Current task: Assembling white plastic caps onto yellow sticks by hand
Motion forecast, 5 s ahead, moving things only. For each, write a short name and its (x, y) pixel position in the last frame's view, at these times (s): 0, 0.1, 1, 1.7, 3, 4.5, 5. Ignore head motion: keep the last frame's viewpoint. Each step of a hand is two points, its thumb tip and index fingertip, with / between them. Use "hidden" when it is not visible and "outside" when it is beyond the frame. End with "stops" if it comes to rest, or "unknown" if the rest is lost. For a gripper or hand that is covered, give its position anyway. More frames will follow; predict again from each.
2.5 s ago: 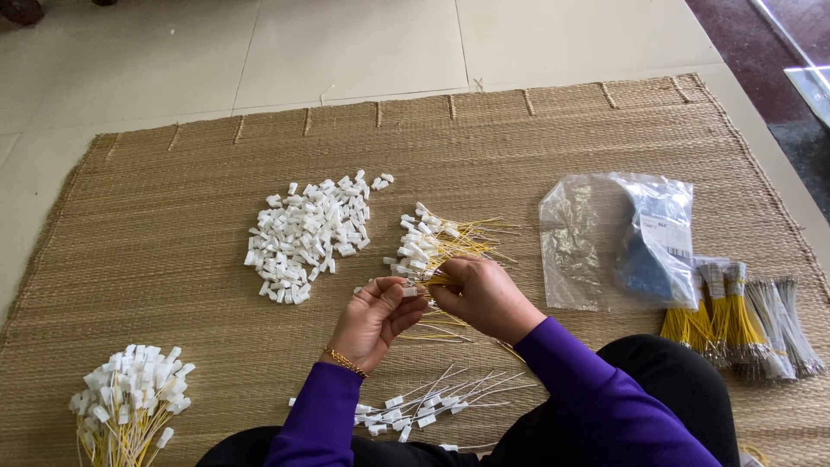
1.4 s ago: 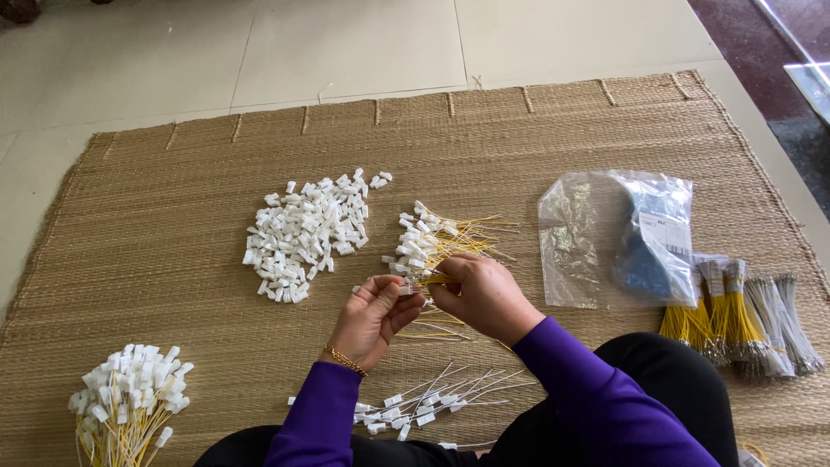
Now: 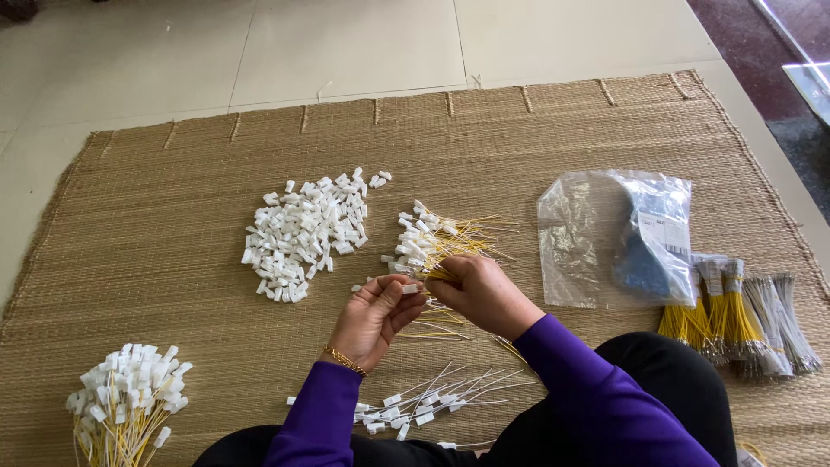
bunch of yellow wires: (437, 274) (437, 275) (437, 262) (439, 258) (435, 263) (427, 276) (420, 269)
white plastic cap with wire: hidden hidden hidden (404, 346) (407, 283) stops
left hand: (395, 285)/(401, 282) (398, 285)/(402, 282) (403, 328)/(406, 320) (407, 350)/(410, 349) (394, 279)/(403, 275) stops
right hand: (434, 294)/(445, 287) (435, 294)/(446, 286) (429, 275)/(435, 274) (432, 265)/(440, 281) (429, 282)/(445, 281) (424, 291)/(430, 278) (418, 286)/(431, 282)

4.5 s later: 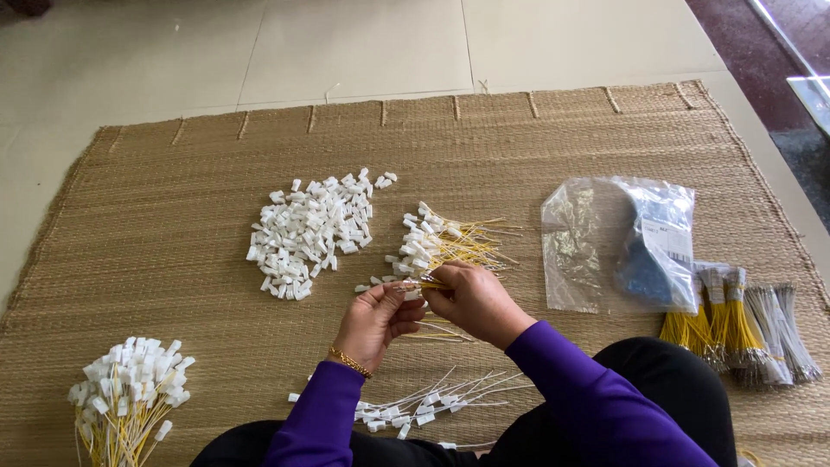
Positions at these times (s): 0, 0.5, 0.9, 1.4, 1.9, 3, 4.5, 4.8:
bunch of yellow wires: (433, 284) (426, 276) (473, 224) (464, 234) (460, 241) (443, 276) (453, 266) (447, 276)
left hand: (399, 288)/(405, 289) (400, 282)/(406, 285) (410, 290)/(395, 275) (439, 405)/(440, 391) (462, 414)/(455, 400) (420, 289)/(424, 291) (408, 283)/(417, 280) (402, 280)/(414, 288)
right hand: (430, 299)/(436, 286) (424, 293)/(437, 290) (467, 232)/(467, 244) (461, 242)/(465, 252) (454, 251)/(462, 258) (442, 292)/(445, 299) (450, 281)/(454, 271) (449, 288)/(451, 278)

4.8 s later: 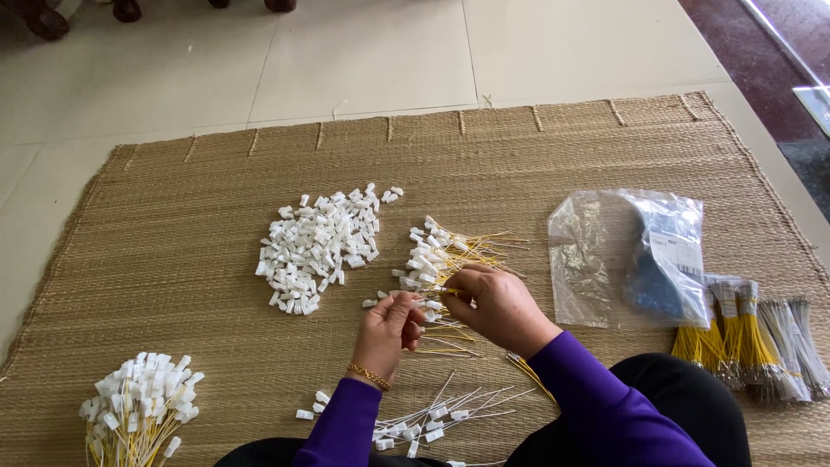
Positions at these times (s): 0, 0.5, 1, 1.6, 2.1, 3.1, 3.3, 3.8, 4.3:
bunch of yellow wires: (447, 291) (447, 291) (444, 298) (446, 292) (448, 293) (438, 303) (437, 301) (439, 290) (502, 227)
right hand: (450, 303)/(451, 293) (447, 304)/(449, 294) (445, 309)/(448, 301) (443, 307)/(448, 297) (446, 310)/(451, 298) (440, 316)/(444, 307) (440, 315)/(445, 305) (435, 304)/(442, 293) (492, 236)/(483, 238)

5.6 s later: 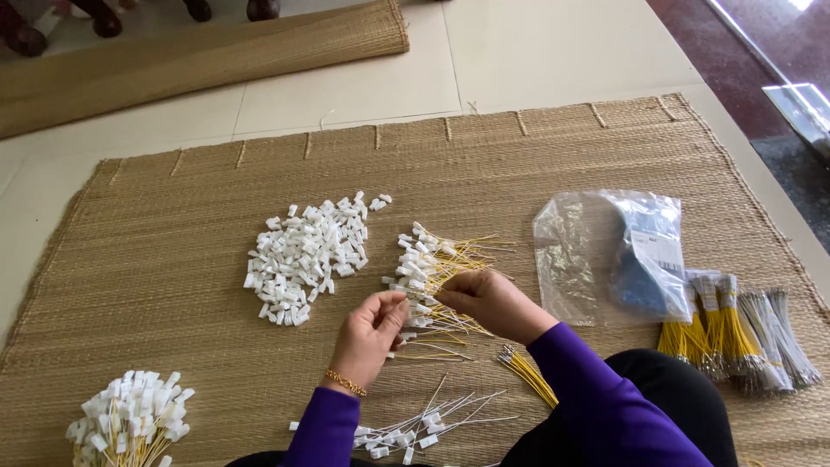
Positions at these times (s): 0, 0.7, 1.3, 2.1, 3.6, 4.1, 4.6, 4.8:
bunch of yellow wires: (442, 291) (439, 291) (442, 280) (441, 287) (446, 272) (449, 259) (448, 265) (447, 270)
left hand: (407, 309)/(412, 305) (411, 310)/(416, 313) (402, 307)/(409, 295) (399, 306)/(409, 296) (416, 317)/(400, 305) (418, 439)/(405, 420) (444, 419)/(439, 409) (454, 423)/(443, 412)
right hand: (442, 302)/(445, 309) (432, 305)/(438, 314) (438, 294)/(451, 305) (438, 300)/(444, 304) (437, 284)/(442, 291) (447, 270)/(446, 271) (449, 277)/(454, 280) (446, 281)/(452, 287)

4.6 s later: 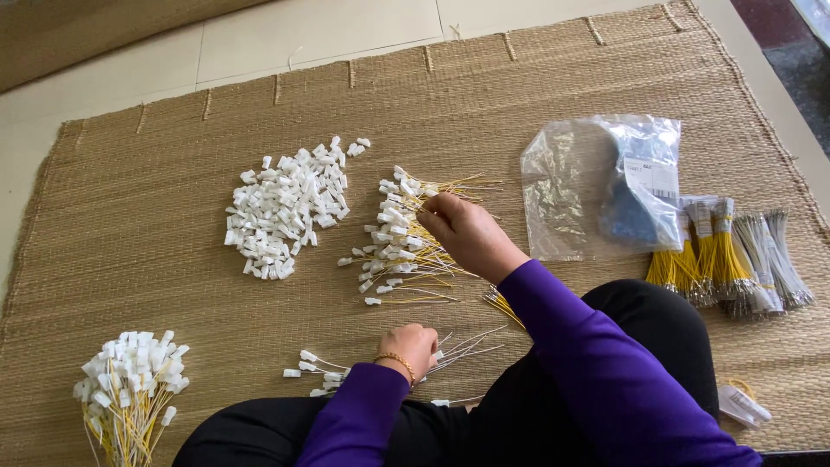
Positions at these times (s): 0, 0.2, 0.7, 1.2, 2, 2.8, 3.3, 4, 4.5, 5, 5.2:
bunch of yellow wires: (423, 208) (422, 213) (416, 223) (404, 236) (404, 236) (409, 232) (407, 234) (410, 228) (406, 234) (410, 228) (412, 220)
white plastic cap with wire: (438, 354) (441, 356) (447, 365) (382, 249) (387, 251) (378, 248) (378, 246) (383, 238) (387, 246) hidden hidden
left hand: (433, 362)/(428, 353) (443, 365)/(433, 355) (443, 377)/(439, 365) (375, 262)/(375, 250) (383, 249)/(387, 254) (361, 239)/(378, 248) (354, 235)/(375, 244) (358, 229)/(375, 237) (368, 238)/(379, 244) (398, 298)/(397, 286) (434, 404)/(418, 348)
right hand: (423, 220)/(430, 224) (420, 225)/(429, 231) (419, 234)/(425, 241) (408, 248)/(411, 250) (405, 252)/(410, 252) (410, 249)/(412, 242) (406, 249)/(407, 237) (406, 249)/(412, 240) (401, 253)/(410, 245) (407, 239)/(407, 233) (410, 229)/(410, 224)

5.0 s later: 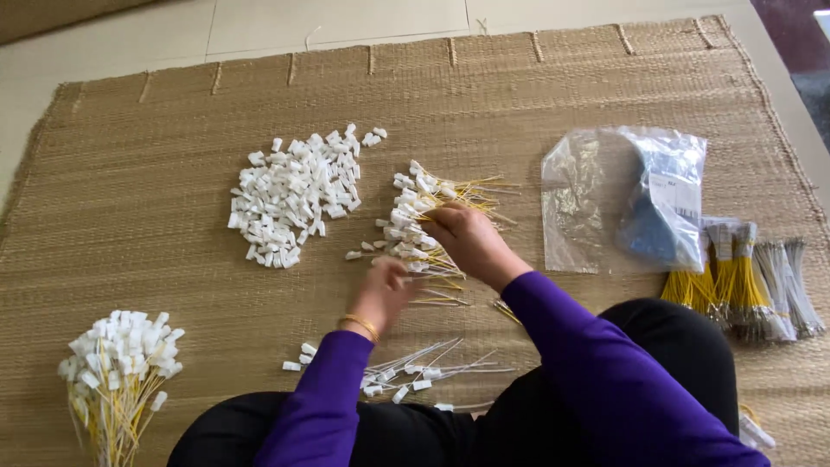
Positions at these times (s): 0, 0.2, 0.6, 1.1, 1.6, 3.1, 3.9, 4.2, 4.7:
bunch of yellow wires: (428, 218) (430, 210) (433, 213) (442, 197) (428, 216) (419, 232) (428, 223) stops
white plastic cap with wire: hidden hidden (455, 346) (469, 343) (436, 281) (407, 243) (393, 235) stops
left hand: (408, 287)/(406, 275) (434, 394)/(421, 337) (446, 355)/(449, 345) (464, 348)/(461, 340) (437, 288)/(444, 285) (405, 247)/(411, 249) (378, 227)/(390, 235) (379, 226)/(393, 242) (386, 228)/(397, 246)
right hand: (425, 229)/(424, 223) (428, 220)/(427, 215) (433, 222)/(430, 219) (439, 212)/(443, 223) (426, 226)/(426, 240) (419, 241)/(426, 255) (424, 240)/(430, 237) (426, 242)/(429, 236) (421, 240)/(425, 231)

